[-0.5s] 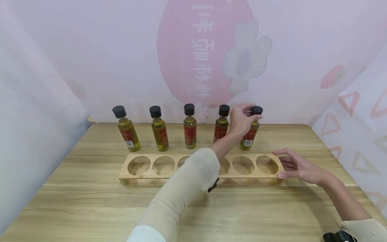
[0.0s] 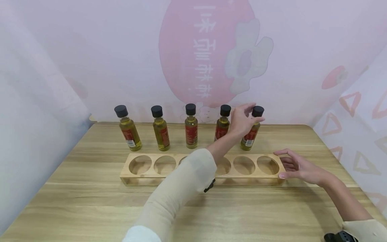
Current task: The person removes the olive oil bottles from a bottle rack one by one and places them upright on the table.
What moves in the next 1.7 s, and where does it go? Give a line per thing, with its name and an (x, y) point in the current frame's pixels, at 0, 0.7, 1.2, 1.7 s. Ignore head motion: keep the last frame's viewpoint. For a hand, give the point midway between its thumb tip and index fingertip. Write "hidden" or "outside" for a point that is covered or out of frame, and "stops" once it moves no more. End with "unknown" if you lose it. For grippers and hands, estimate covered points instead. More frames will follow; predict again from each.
left hand: (252, 110) (241, 121) (223, 134) (204, 140)

